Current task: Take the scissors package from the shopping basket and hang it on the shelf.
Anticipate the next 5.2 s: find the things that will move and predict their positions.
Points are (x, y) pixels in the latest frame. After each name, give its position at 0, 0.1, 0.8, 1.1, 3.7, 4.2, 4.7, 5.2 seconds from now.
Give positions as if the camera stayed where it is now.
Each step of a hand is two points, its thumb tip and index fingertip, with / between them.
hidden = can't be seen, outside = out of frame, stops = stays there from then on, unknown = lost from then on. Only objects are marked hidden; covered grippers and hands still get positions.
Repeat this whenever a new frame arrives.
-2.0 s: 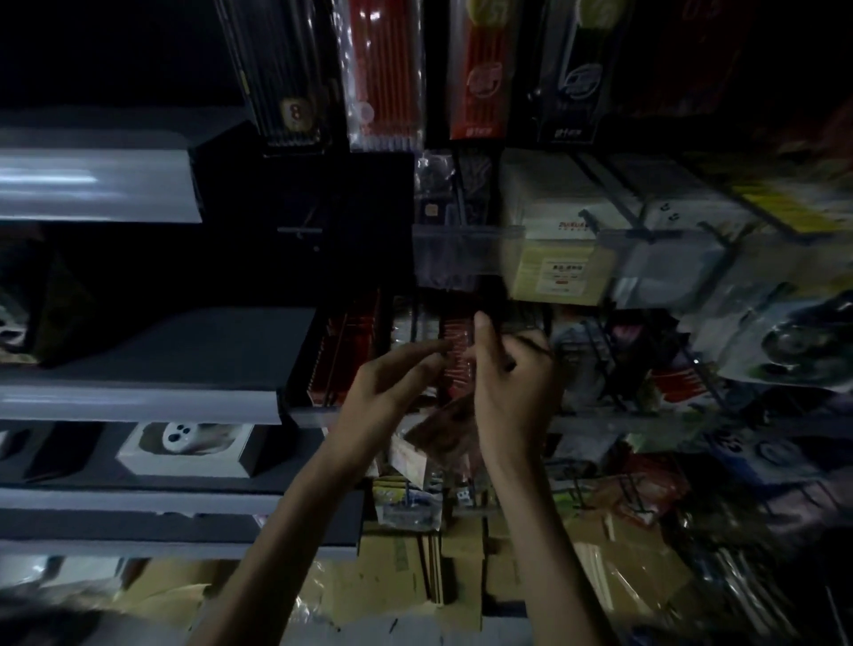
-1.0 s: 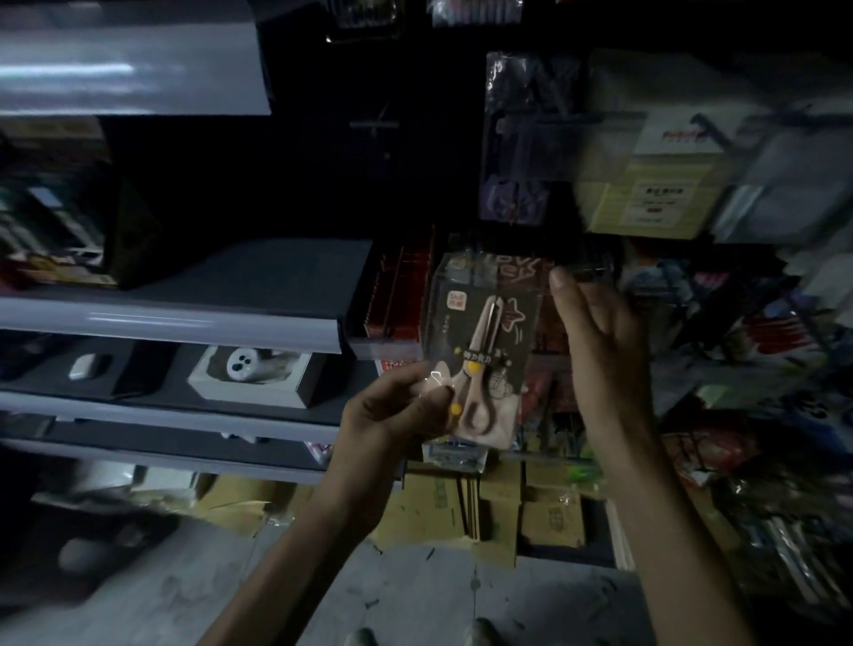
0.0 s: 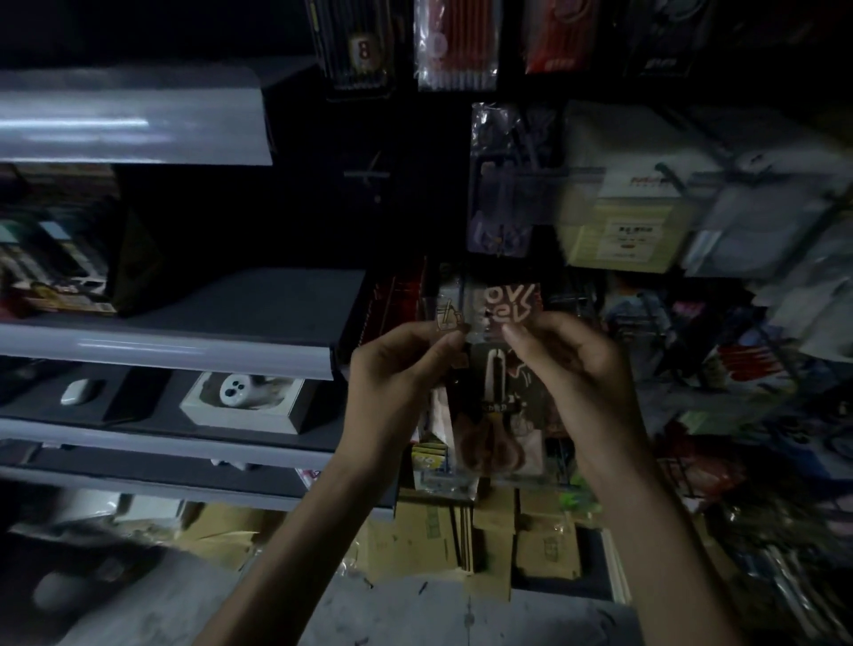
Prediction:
pink scissors package: (496, 386) (506, 382) (583, 360) (569, 359) hidden hidden (520, 279) (524, 285)
left hand: (446, 346)/(459, 347) (456, 343)/(468, 342) (502, 257)/(503, 221) (492, 266)/(510, 231) unknown
right hand: (515, 329)/(509, 330) (520, 324)/(511, 328) (610, 312)/(610, 312) (593, 312)/(587, 311) unknown

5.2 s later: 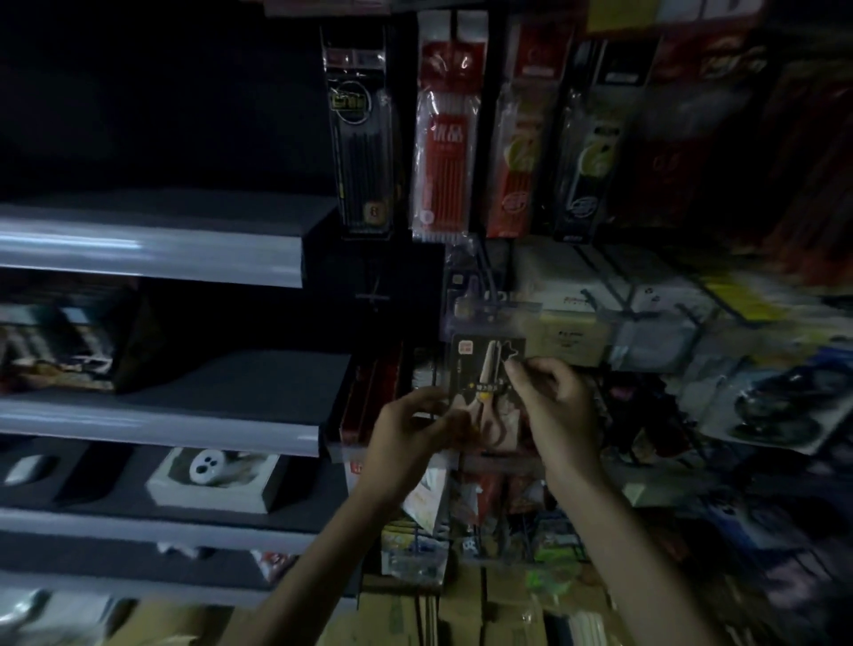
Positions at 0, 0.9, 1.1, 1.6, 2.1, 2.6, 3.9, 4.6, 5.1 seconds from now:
pink scissors package: (488, 377) (480, 339) (478, 320) (474, 308) (473, 306) (473, 306) (473, 306) hidden hidden
left hand: (458, 411)/(457, 398) (455, 395)/(447, 395) (454, 372)/(453, 367) (441, 378)/(451, 353) (443, 380)/(447, 352) (444, 383)/(441, 351) (426, 505)/(420, 464) outside outside
right hand: (512, 362)/(516, 369) (497, 385)/(514, 382) (499, 360)/(508, 353) (486, 368)/(493, 352) (474, 370)/(492, 348) (474, 379)/(492, 353) (491, 484)/(487, 447) outside outside

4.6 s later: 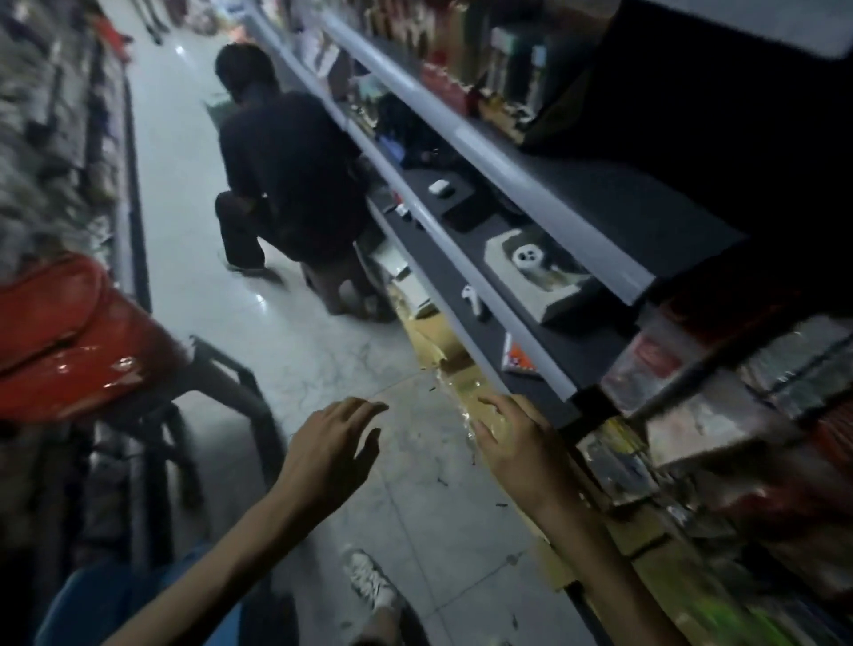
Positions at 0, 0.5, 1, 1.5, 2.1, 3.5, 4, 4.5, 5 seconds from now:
teal scissors package: hidden hidden hidden (70, 348) (70, 348) (72, 347) outside stops
pink scissors package: hidden hidden hidden hidden hidden (93, 336) (93, 336) (132, 354) (125, 353)
left hand: (376, 438)/(385, 411) (176, 400)/(182, 381) (62, 349)/(64, 339) (12, 332)/(4, 326) outside (2, 350)/(12, 352) outside outside outside
right hand: (476, 424)/(479, 403) (252, 352)/(259, 330) (144, 296)/(150, 281) (65, 278)/(56, 276) (56, 319)/(55, 317) (95, 343)/(97, 343) (9, 315)/(15, 326) (141, 350)/(142, 358) (134, 353)/(134, 361)

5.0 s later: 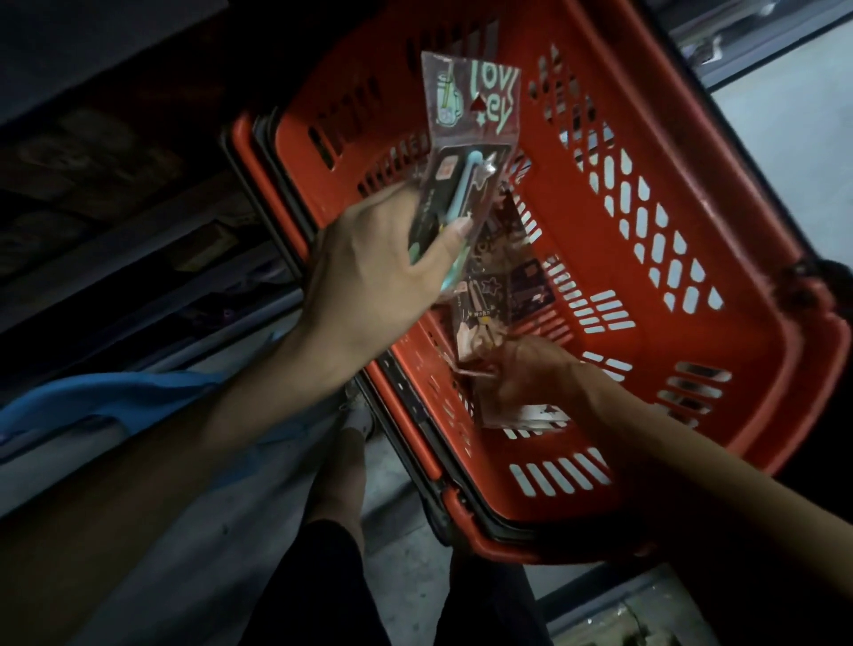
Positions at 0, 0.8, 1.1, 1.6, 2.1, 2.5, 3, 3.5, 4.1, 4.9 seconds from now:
teal scissors package: (460, 180) (479, 225) (789, 325) hidden hidden hidden hidden hidden hidden hidden
pink scissors package: (488, 372) (753, 310) outside hidden hidden hidden hidden hidden hidden hidden
left hand: (457, 215)/(440, 228) (512, 218)/(485, 237) (806, 311)/(793, 271) unknown
right hand: (486, 392)/(476, 372) (771, 194)/(626, 232) outside unknown

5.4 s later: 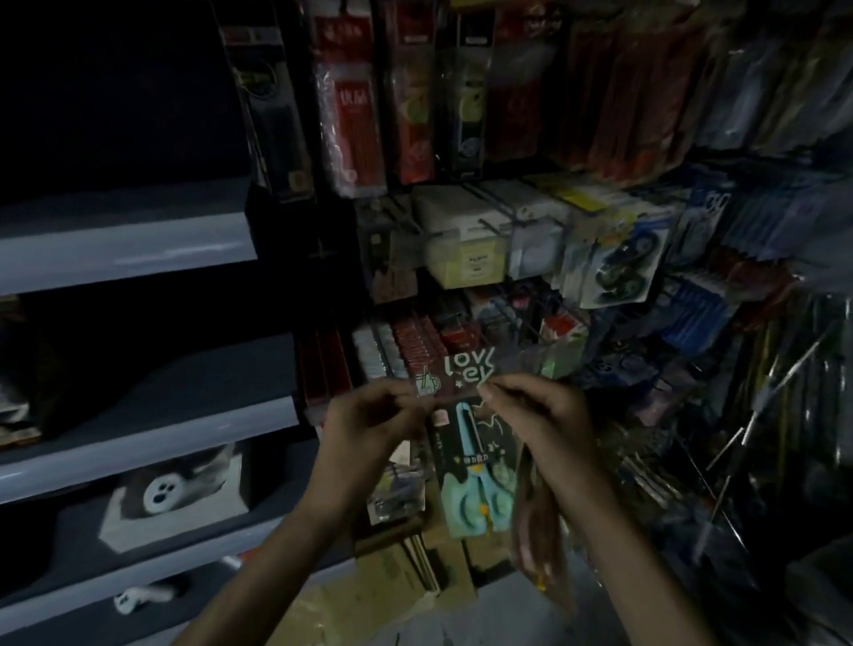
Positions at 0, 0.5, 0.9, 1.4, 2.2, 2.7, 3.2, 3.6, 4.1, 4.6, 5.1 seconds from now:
teal scissors package: (471, 442) (446, 348) (457, 344) (448, 342) (423, 299) (424, 296) (424, 297) (424, 300) (421, 296) (411, 285) (404, 266)
pink scissors package: (538, 522) (490, 423) (488, 412) (488, 402) (457, 349) (450, 349) (451, 351) (462, 350) (478, 387) (465, 396) (440, 363)
clear plastic price tag holder: (397, 250) (397, 250) (433, 251) (438, 219) (432, 221) (431, 219) (430, 216) (426, 255) stops
left hand: (422, 402)/(427, 413) (402, 316)/(401, 308) (413, 295)/(405, 274) (413, 276)/(409, 225) (397, 279)/(402, 231) (400, 280)/(402, 234) (405, 287)/(415, 240) (386, 323)/(388, 304) (405, 338)/(402, 337) (399, 339)/(393, 335) (386, 304)/(385, 299)
right hand: (486, 386)/(479, 392) (465, 314)/(460, 317) (469, 313)/(467, 318) (462, 306)/(459, 308) (438, 255)/(433, 261) (438, 253)/(435, 264) (434, 255)/(435, 269) (438, 256)/(457, 290) (438, 310)/(446, 326) (435, 318)/(449, 324) (430, 279)/(439, 287)

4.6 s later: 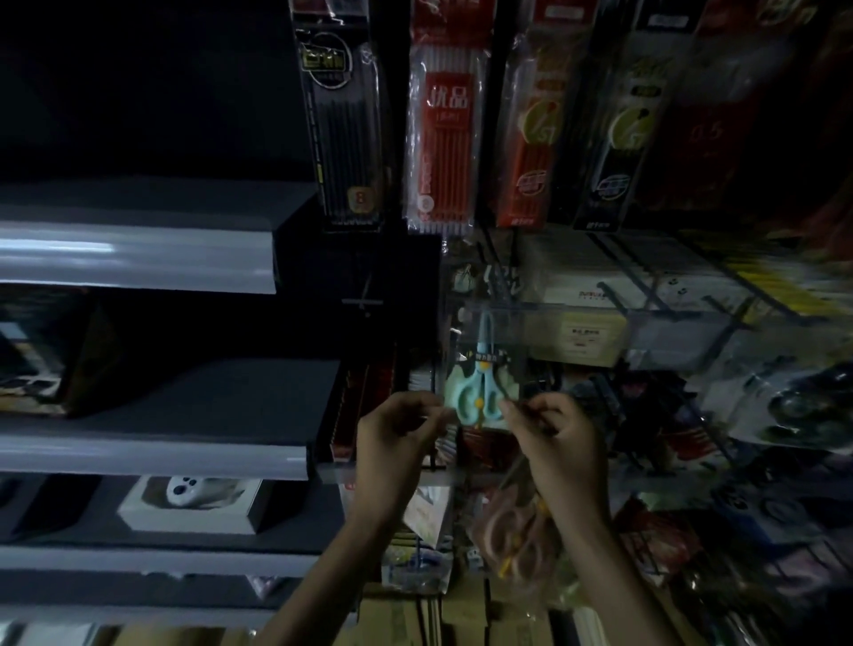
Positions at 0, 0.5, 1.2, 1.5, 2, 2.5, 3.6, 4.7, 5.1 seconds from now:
teal scissors package: (482, 349) (481, 320) (476, 315) (475, 314) (474, 301) stops
pink scissors package: (517, 526) (495, 461) (492, 462) (492, 460) (495, 473) (478, 486) (415, 540) (561, 497) (554, 486)
clear plastic price tag holder: (509, 325) (509, 325) (509, 325) (509, 325) (509, 325) (509, 325) (509, 325) (509, 325) (537, 301)
left hand: (449, 415)/(444, 407) (445, 364)/(447, 356) (440, 375)/(440, 353) (441, 380)/(441, 352) (441, 390)/(443, 360) (496, 480)/(503, 473) (375, 586)/(391, 566) (467, 359)/(471, 336) (479, 346)/(487, 307)
right hand: (503, 400)/(521, 412) (510, 346)/(520, 358) (490, 362)/(502, 363) (488, 362)/(499, 351) (492, 370)/(507, 355) (507, 380)/(500, 427) (449, 493)/(433, 482) (588, 457)/(580, 452) (585, 441)/(581, 437)

